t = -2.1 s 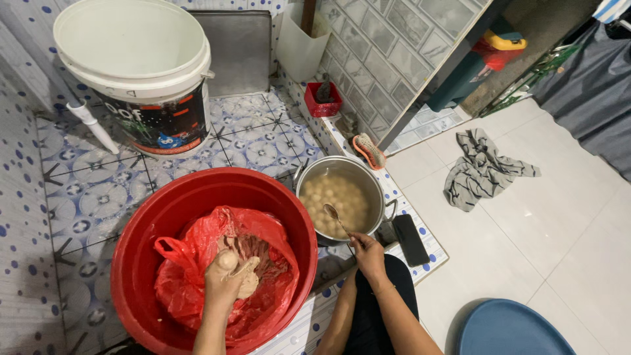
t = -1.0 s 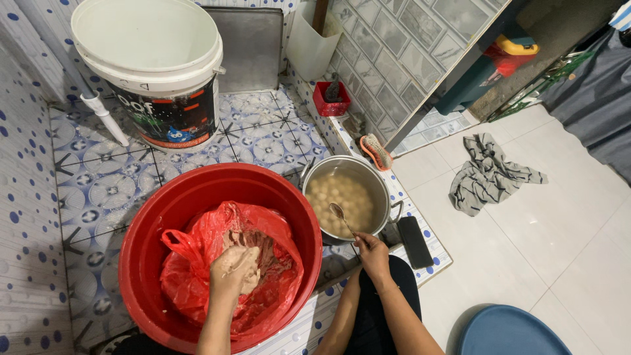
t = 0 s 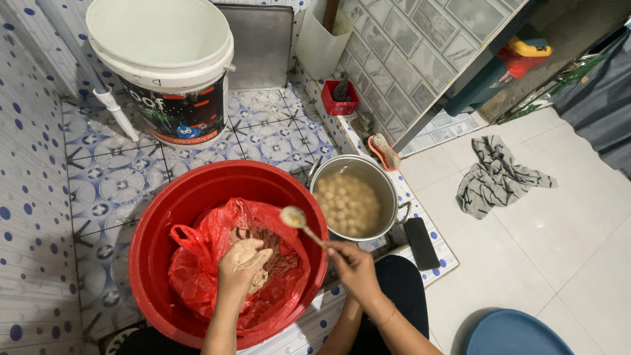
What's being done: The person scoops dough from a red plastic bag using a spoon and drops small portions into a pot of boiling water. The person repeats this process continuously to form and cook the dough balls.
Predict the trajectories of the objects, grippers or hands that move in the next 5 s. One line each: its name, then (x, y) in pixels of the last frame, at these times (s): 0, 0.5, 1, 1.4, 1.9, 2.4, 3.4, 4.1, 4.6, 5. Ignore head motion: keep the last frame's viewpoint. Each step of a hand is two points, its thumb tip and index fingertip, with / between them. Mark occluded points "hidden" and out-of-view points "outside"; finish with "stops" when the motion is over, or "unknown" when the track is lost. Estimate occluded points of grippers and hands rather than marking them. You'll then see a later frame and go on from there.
metal spoon: (310, 233) (268, 249) (273, 261) (330, 235) (376, 216) (372, 214) (375, 219) (373, 218) (375, 218) (361, 223)
handful of beige dough: (254, 269) (254, 267) (254, 262) (254, 259) (250, 254) (250, 259) (250, 273) (253, 269) (258, 271) (259, 271)
small dough ball: hidden (244, 256) (254, 257) (313, 224) hidden hidden hidden hidden hidden hidden
left hand: (269, 254)/(261, 244) (269, 254)/(254, 267) (255, 263)/(259, 259) (263, 254)/(259, 261) (263, 256)/(253, 255) (255, 273)/(245, 269) (260, 256)/(238, 268) (265, 256)/(257, 248) (273, 257)/(259, 261) (274, 258)/(267, 248)
right hand: (329, 250)/(324, 243) (298, 268)/(288, 254) (297, 275)/(287, 270) (351, 255)/(342, 248) (384, 225)/(380, 220) (381, 227)/(378, 224) (385, 234)/(380, 231) (383, 233)/(379, 230) (384, 233)/(380, 230) (375, 243)/(371, 239)

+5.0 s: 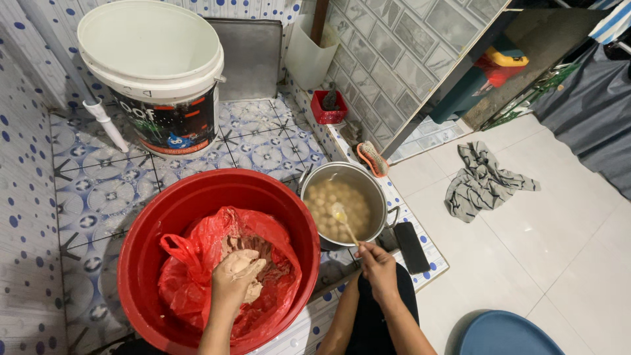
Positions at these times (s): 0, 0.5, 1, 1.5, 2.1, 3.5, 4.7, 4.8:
metal spoon: (348, 228) (312, 244) (273, 262) (264, 270) (306, 258) (287, 282) (298, 284) (298, 283)
handful of beige dough: (247, 277) (246, 276) (247, 277) (248, 278) (245, 271) (247, 253) (245, 278) (246, 278)
small dough ball: hidden hidden hidden (238, 266) (288, 245) hidden hidden hidden
left hand: (263, 264)/(255, 255) (251, 260)/(255, 262) (267, 268)/(259, 264) (262, 268)/(259, 264) (255, 272)/(247, 281) (287, 269)/(269, 253) (259, 263)/(251, 259) (259, 264)/(244, 275)
right hand: (362, 247)/(358, 243) (332, 262)/(324, 259) (300, 284)/(293, 270) (292, 289)/(280, 274) (326, 270)/(322, 273) (306, 287)/(299, 290) (318, 290)/(314, 302) (318, 290)/(314, 298)

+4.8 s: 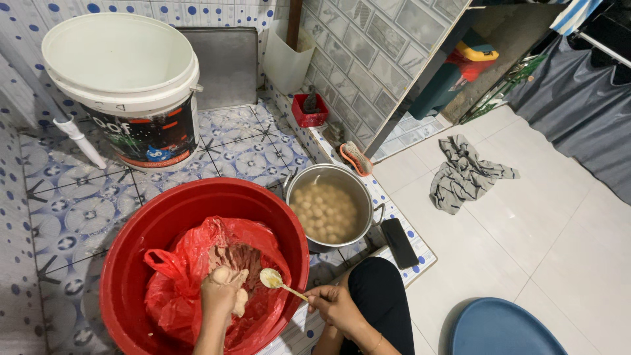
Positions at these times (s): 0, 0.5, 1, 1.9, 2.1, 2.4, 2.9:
metal spoon: (288, 289) (288, 288) (291, 281) (260, 275) (260, 277) (263, 285) (328, 229)
handful of beige dough: (235, 288) (236, 284) (240, 289) (243, 294) (246, 296) (243, 290) (240, 282)
small dough ball: hidden hidden hidden (231, 278) (231, 277) (242, 279) (317, 220)
left hand: (247, 273)/(232, 286) (246, 266)/(245, 270) (258, 272)/(240, 283) (258, 273)/(250, 282) (257, 272)/(248, 279) (242, 284)/(247, 280) (249, 282)/(246, 285)
right hand: (308, 294)/(304, 303) (308, 294)/(303, 301) (311, 291)/(303, 290) (294, 293)/(281, 279) (292, 297)/(278, 280) (285, 293)/(278, 295) (338, 240)/(336, 240)

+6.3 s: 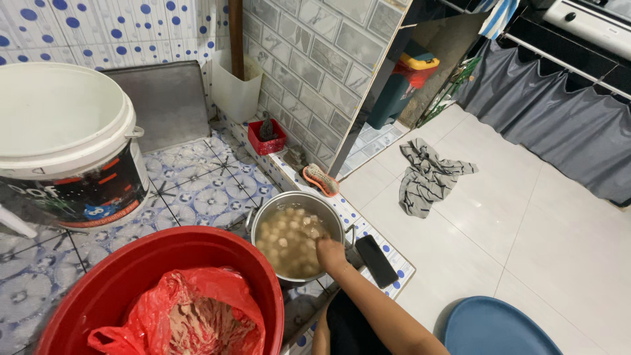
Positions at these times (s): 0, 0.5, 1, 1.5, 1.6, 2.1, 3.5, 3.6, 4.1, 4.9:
metal spoon: (315, 235) (332, 206) (308, 257) (253, 349) outside outside (279, 302) stops
handful of beige dough: hidden hidden hidden outside outside (197, 354) outside stops
right hand: (323, 246)/(320, 246) (341, 229)/(336, 210) (327, 273)/(322, 268) outside outside outside (292, 310)/(288, 315) stops

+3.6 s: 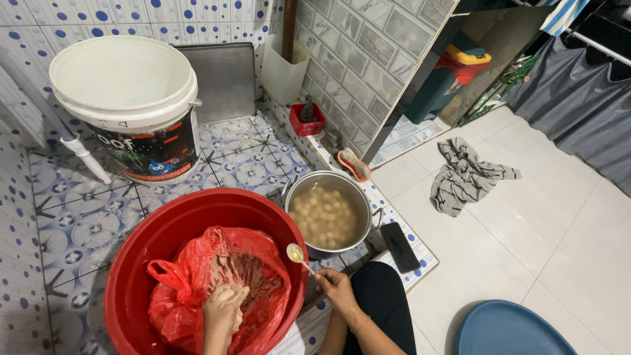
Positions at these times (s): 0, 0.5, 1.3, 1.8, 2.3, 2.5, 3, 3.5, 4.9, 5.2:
metal spoon: (305, 265) (307, 264) (306, 265) (306, 263) (307, 264) (307, 266) (290, 276) (267, 288) (312, 254) (338, 229)
small dough ball: hidden hidden hidden hidden hidden hidden hidden hidden (297, 244) (327, 224)
left hand: (246, 289)/(237, 291) (223, 280)/(232, 300) (242, 284)/(236, 294) (248, 288)/(239, 290) (239, 284)/(240, 299) (248, 288)/(246, 287) (248, 290)/(233, 307) (253, 291)/(246, 289) (242, 297)/(238, 306) (245, 298)/(238, 308)
right hand: (316, 273)/(312, 278) (316, 272)/(312, 278) (317, 272)/(313, 277) (316, 272)/(313, 276) (318, 273)/(314, 276) (319, 276)/(314, 279) (305, 286)/(299, 289) (285, 301)/(281, 292) (325, 264)/(321, 266) (348, 238)/(344, 242)

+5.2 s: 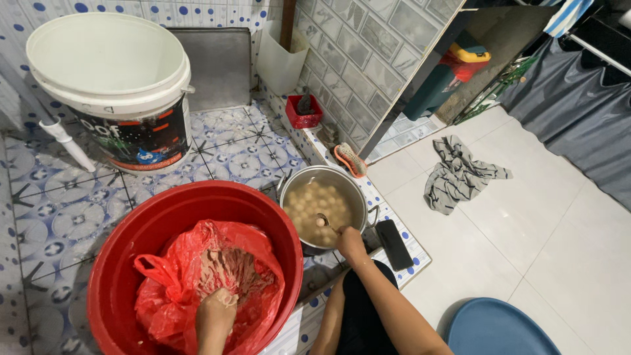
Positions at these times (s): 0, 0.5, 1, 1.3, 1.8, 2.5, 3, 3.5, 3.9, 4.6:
metal spoon: (331, 228) (285, 267) (255, 315) (262, 311) (292, 289) (298, 277) (298, 277) (299, 276) (289, 280) (240, 292)
handful of beige dough: (226, 298) (223, 305) (225, 287) (231, 290) (205, 300) (214, 296) (215, 299) (217, 301) (221, 300) (224, 302)
left hand: (234, 297)/(227, 307) (237, 285)/(215, 303) (251, 293)/(245, 287) (245, 289)/(242, 286) (225, 284)/(203, 305) (230, 286)/(220, 286) (221, 285)/(222, 298) (236, 289)/(223, 302) (232, 283)/(230, 298) (244, 290)/(237, 301)
right hand: (342, 237)/(337, 241) (306, 281)/(298, 280) (273, 317)/(271, 321) (281, 312)/(277, 316) (306, 296)/(302, 296) (310, 288)/(303, 285) (310, 289)/(303, 286) (310, 288)/(304, 286) (301, 294)/(295, 287) (274, 309)/(258, 293)

